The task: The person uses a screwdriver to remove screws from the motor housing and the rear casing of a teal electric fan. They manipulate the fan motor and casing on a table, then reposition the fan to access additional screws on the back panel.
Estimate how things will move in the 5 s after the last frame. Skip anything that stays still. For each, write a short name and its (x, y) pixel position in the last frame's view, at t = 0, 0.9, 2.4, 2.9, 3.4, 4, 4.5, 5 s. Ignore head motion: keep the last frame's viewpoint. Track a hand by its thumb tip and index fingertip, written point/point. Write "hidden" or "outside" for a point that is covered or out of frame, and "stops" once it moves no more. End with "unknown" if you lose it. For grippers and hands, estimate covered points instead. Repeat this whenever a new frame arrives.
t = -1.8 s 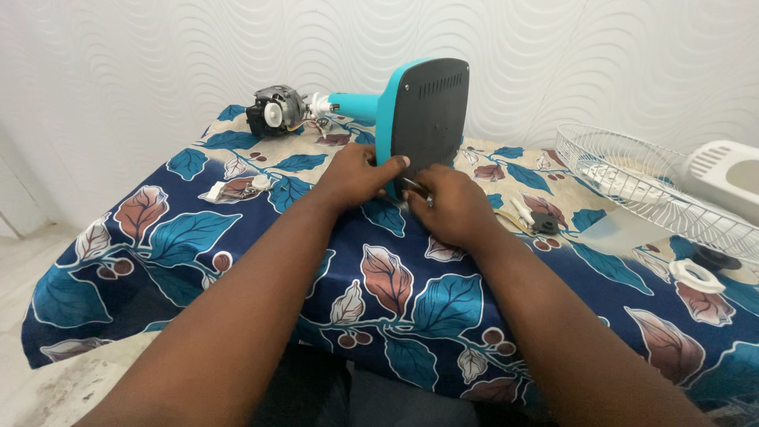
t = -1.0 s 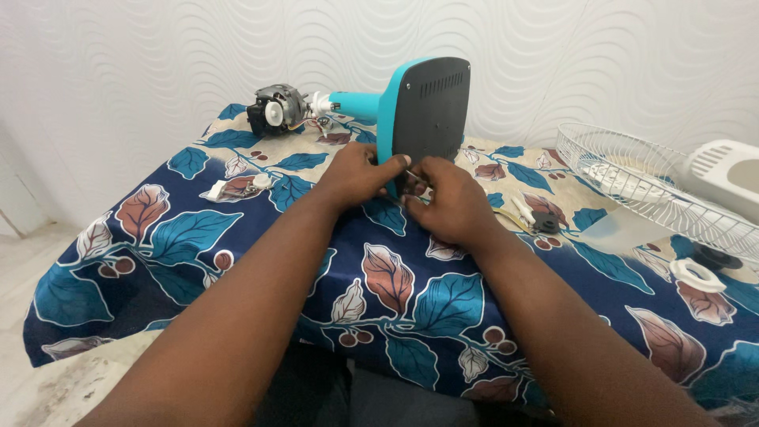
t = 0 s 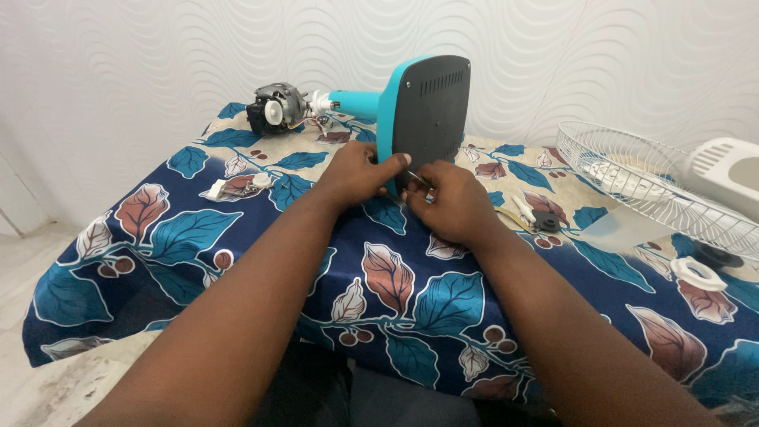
small green screwdriver: (425, 183) (433, 176) (427, 179) (426, 177) (430, 170) (434, 154) (438, 132) (445, 97)
left hand: (405, 159)/(397, 169) (407, 167)/(376, 136) (276, 184)/(278, 185) (261, 186)/(265, 187) (264, 184)/(262, 182) (412, 124)/(385, 100) (408, 143)/(387, 100) (406, 144)/(398, 108)
right hand: (408, 197)/(413, 187) (417, 178)/(423, 169) (404, 178)/(417, 179) (405, 178)/(419, 180) (419, 183)/(418, 179) (431, 168)/(421, 160) (441, 149)/(432, 141) (458, 102)/(454, 105)

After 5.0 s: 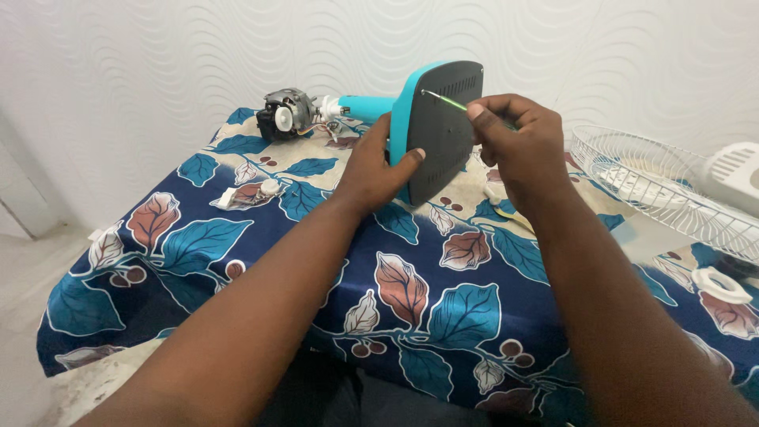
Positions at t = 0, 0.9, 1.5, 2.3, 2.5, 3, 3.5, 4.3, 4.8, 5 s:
small green screwdriver: (459, 106) (455, 98) (466, 92) (465, 100) (451, 98) (452, 98) (457, 97) (454, 98) (438, 79) (434, 83)
right hand: (473, 112)/(468, 114) (470, 90)/(466, 111) (461, 99)/(479, 97) (454, 113)/(473, 97) (460, 93)/(465, 104) (456, 105)/(464, 77) (457, 102)/(469, 71) (453, 108)/(459, 99) (418, 89)/(431, 103) (418, 97)/(426, 98)

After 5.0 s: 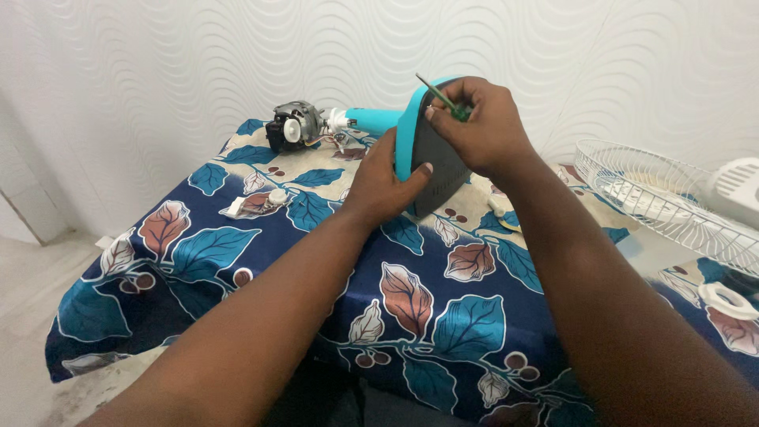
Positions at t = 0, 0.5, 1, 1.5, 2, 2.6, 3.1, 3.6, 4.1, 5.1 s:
small green screwdriver: (444, 98) (443, 97) (443, 97) (440, 100) (466, 135) (473, 140) (461, 151) (458, 153) (458, 152) (498, 153)
left hand: (427, 168)/(415, 130) (426, 169)/(414, 130) (426, 169)/(413, 130) (426, 171)/(415, 131) (431, 164)/(409, 118) (434, 164)/(432, 151) (379, 161)/(372, 150) (296, 204)/(287, 200) (376, 162)/(359, 155) (407, 173)/(396, 141)
right hand: (427, 112)/(435, 113) (428, 109)/(433, 116) (428, 112)/(434, 113) (432, 119)/(438, 110) (438, 152)/(438, 147) (450, 153)/(450, 159) (449, 159)/(447, 170) (447, 159)/(447, 173) (448, 159)/(450, 174) (503, 162)/(489, 175)

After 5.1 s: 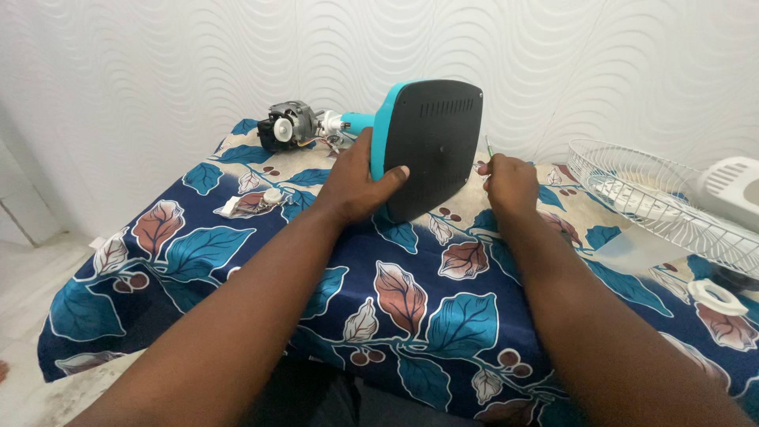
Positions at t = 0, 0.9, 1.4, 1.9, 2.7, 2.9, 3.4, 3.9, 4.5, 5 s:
small green screwdriver: (491, 152) (505, 150) (505, 161) (482, 182) stops
left hand: (402, 171)/(391, 139) (401, 172)/(389, 141) (402, 173)/(390, 142) (401, 173)/(391, 140) (397, 175)/(401, 150) (396, 174)/(402, 157) stops
right hand: (497, 160)/(482, 174) (499, 164)/(494, 166) (501, 173)/(495, 178) (490, 186)/(494, 189) (490, 188)/(489, 190) (484, 187)/(489, 187) (484, 181)/(489, 184) (484, 183)/(488, 184) (475, 189)/(481, 183) (478, 186)/(480, 183)

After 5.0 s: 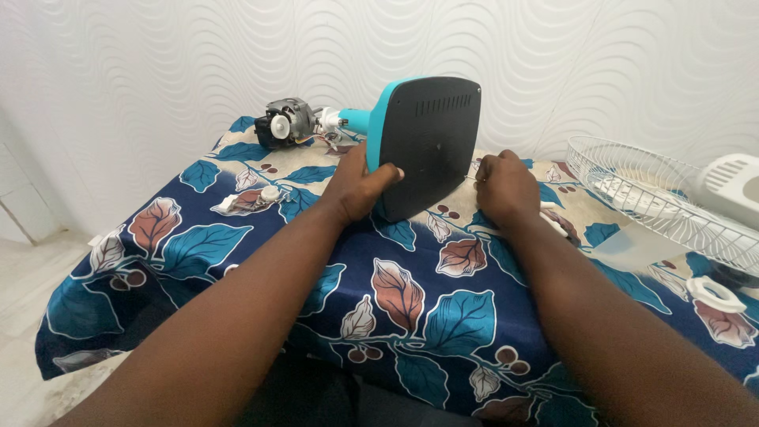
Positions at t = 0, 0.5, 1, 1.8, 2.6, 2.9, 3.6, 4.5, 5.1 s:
teal electric fan body with motor: (397, 135) (398, 136) (398, 135) (397, 136) (403, 134) (413, 131) stops
small silver screw: (466, 178) (466, 177) (467, 177) (470, 177) hidden hidden (445, 143) hidden hidden
left hand: (396, 173)/(403, 153) (397, 173)/(402, 153) (397, 173)/(402, 153) (395, 173)/(401, 153) (410, 170)/(407, 141) (433, 176)/(412, 140) (436, 166)/(417, 110) (323, 177)/(307, 178) (288, 185)/(272, 180)
right hand: (479, 184)/(480, 181) (468, 174)/(473, 178) (468, 179)/(474, 178) (468, 179)/(474, 173) (481, 174)/(483, 172) (478, 159)/(484, 159) (455, 142)/(454, 136) (430, 155)/(440, 154) (432, 156)/(442, 158)

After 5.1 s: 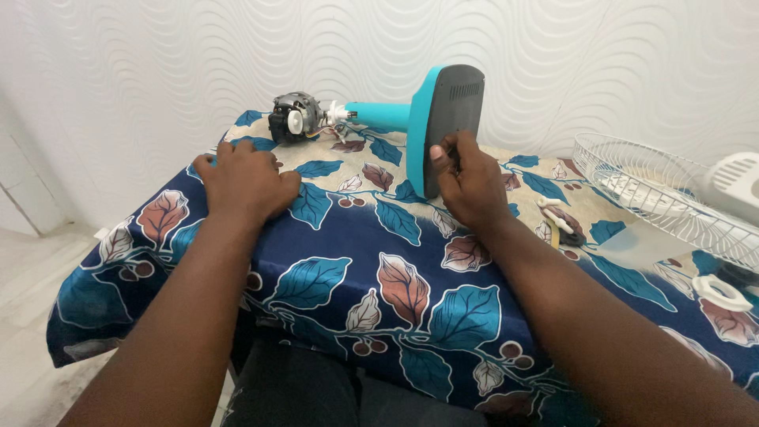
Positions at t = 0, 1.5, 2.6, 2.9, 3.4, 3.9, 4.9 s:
teal electric fan body with motor: (419, 125) (420, 124) (412, 107) (414, 95) (416, 93) (410, 129) (403, 127)
small green screwdriver: hidden hidden hidden hidden hidden (467, 139) (506, 108)
left hand: (289, 178)/(272, 173) (433, 154)/(404, 123) (434, 187)/(412, 125) (438, 197)/(420, 126) (437, 190)/(426, 127) (412, 150)/(408, 120) (379, 102)/(422, 117)
right hand: (436, 150)/(445, 152) (452, 163)/(455, 152) (462, 153)/(460, 140) (448, 151)/(456, 128) (430, 159)/(457, 118) (476, 155)/(474, 136) (507, 122)/(510, 115)

